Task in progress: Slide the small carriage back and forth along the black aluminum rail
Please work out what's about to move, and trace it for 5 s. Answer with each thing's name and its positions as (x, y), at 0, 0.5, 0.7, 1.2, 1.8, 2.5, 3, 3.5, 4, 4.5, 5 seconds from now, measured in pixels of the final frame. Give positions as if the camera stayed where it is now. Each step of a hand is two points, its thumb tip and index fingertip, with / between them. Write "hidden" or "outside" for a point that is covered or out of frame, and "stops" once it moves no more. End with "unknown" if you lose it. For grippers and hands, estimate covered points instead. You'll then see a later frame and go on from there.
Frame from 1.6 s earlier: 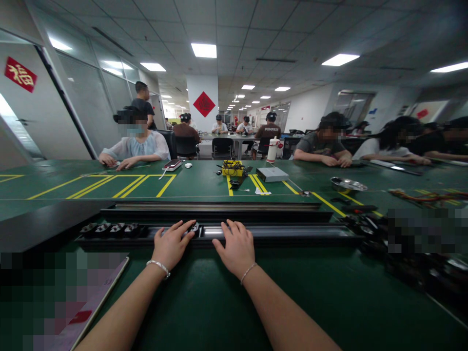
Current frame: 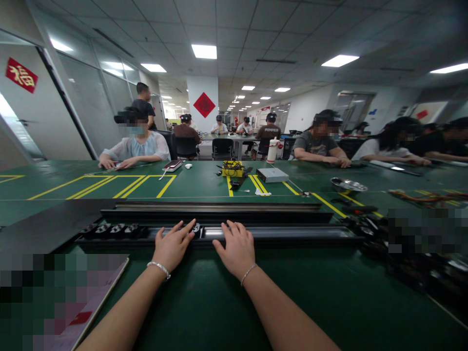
left hand: (192, 233)/(196, 220) (192, 233)/(196, 221) (192, 232)/(196, 221) (193, 234)/(193, 220) (193, 236)/(194, 224) (196, 239)/(195, 224) (198, 240)/(195, 224) unknown

